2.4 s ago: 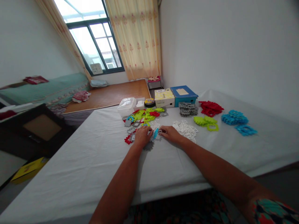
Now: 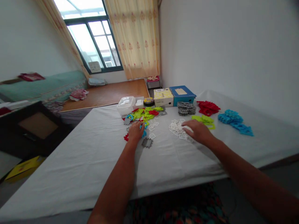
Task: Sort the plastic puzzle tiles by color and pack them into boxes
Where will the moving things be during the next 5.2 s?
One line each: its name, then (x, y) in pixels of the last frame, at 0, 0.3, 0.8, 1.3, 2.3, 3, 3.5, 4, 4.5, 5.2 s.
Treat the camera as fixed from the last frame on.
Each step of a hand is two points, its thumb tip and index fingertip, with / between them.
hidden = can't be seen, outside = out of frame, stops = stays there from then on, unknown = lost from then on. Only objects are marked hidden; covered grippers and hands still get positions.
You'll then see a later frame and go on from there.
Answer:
left hand: (143, 124)/(143, 125) (142, 125)/(143, 125) (146, 127)/(146, 127) (151, 130)/(152, 129) (152, 132)/(153, 132) (150, 130)/(151, 130) stops
right hand: (184, 129)/(182, 127) (154, 138)/(151, 137) (157, 130)/(158, 131) (166, 125)/(165, 123) (162, 129)/(161, 128) (156, 135)/(152, 133) (157, 136)/(154, 132) (157, 136)/(155, 134) (158, 136)/(156, 134) (171, 125)/(170, 125)

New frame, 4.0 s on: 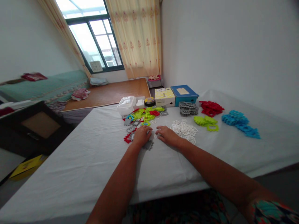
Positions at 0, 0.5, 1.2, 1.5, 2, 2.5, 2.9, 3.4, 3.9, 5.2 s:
gray frame tile: (149, 145) (149, 145) (149, 145) (149, 145) (149, 145) (149, 145) (149, 145) (149, 145) (149, 145) (191, 99)
white window insert: (156, 137) (156, 137) (156, 137) (157, 136) (158, 136) (170, 127) hidden hidden hidden hidden
left hand: (151, 132)/(153, 131) (150, 132)/(152, 131) (150, 132)/(152, 131) (150, 131)/(152, 131) (150, 131)/(152, 131) (150, 131)/(152, 131) (148, 129)/(149, 128) (147, 129)/(149, 129) (146, 127)/(147, 126) (144, 126)/(145, 125)
right hand: (158, 138)/(156, 135) (160, 138)/(157, 136) (173, 126)/(172, 126) (159, 138)/(155, 134) (159, 136)/(158, 137) (169, 126)/(167, 123) (157, 133)/(157, 124) (157, 133)/(155, 126) (175, 126)/(176, 121) (192, 100)/(191, 101)

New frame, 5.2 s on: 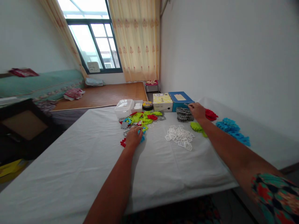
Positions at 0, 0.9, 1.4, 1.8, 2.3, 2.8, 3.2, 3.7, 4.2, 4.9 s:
gray puzzle tile: hidden hidden hidden (156, 142) (172, 123) (168, 112) hidden hidden hidden hidden
solid gray tile: hidden hidden (147, 149) (147, 149) (147, 149) (147, 149) (144, 149) (150, 140) (163, 120) hidden
left hand: (142, 130)/(143, 129) (138, 133)/(137, 131) (143, 131)/(143, 128) (156, 140)/(159, 139) (151, 134)/(152, 133) (139, 126)/(140, 125) (137, 127)/(138, 124) (138, 127)/(139, 125) stops
right hand: (189, 107)/(188, 107) (162, 146)/(159, 147) (162, 144)/(157, 141) (158, 147)/(155, 146) (176, 124)/(174, 122) (171, 116)/(169, 114) (147, 156)/(145, 150) (154, 139)/(151, 139) (168, 120)/(167, 119) (172, 121)/(168, 118)

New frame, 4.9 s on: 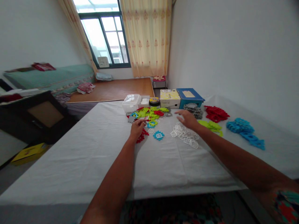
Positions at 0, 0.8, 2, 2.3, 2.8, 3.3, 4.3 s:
solid blue tile: (159, 136) (159, 136) (164, 135) (165, 134) (252, 130) hidden hidden
small bunch of red tiles: (142, 136) (142, 136) (142, 136) (142, 136) (142, 136) (142, 136) (154, 137)
left hand: (144, 123)/(147, 121) (147, 124)/(149, 123) (147, 125)/(149, 123) (148, 125)/(150, 123) (149, 126)/(150, 124) (141, 119)/(141, 118) (151, 142)/(154, 132)
right hand: (178, 117)/(175, 114) (161, 141)/(157, 139) (160, 144)/(157, 138) (161, 137)/(160, 137) (239, 133)/(235, 131) (229, 142)/(224, 137) (169, 143)/(166, 139)

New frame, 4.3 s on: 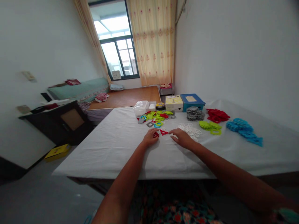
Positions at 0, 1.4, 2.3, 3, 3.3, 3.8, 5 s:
small bunch of red tiles: (159, 133) (158, 131) (215, 109) hidden hidden hidden hidden
left hand: (157, 138)/(159, 130) (157, 135)/(157, 128) (166, 129)/(169, 126) (166, 130)/(170, 129) (166, 131)/(170, 130) (162, 130)/(165, 129) (166, 122)/(167, 120)
right hand: (172, 138)/(169, 135) (199, 110)/(197, 110) (217, 109)/(218, 108) (208, 117)/(206, 112) (206, 112)/(207, 109) (177, 129)/(174, 129) (209, 105)/(208, 103)

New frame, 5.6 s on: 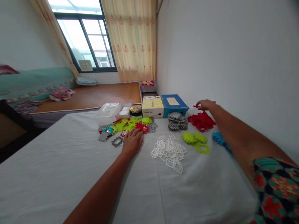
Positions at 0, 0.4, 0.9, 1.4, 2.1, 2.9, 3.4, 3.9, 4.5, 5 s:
red frame tile: hidden hidden hidden (145, 132) (210, 112) hidden hidden hidden hidden hidden
solid red tile: (143, 128) (143, 128) (143, 128) (143, 128) (143, 128) (139, 136) (156, 127) (208, 116) hidden hidden
bunch of lime green and blue tiles: hidden hidden hidden (130, 142) (130, 142) (130, 142) (130, 142) (133, 140) (137, 148) (133, 144)
left hand: (142, 138)/(144, 133) (142, 138)/(144, 135) (133, 142)/(139, 140) (111, 142)/(117, 138) (113, 141)/(118, 138) (128, 151)/(128, 142) (126, 149)/(128, 142) (126, 148)/(128, 140) (128, 155)/(133, 146) (121, 147)/(125, 140)

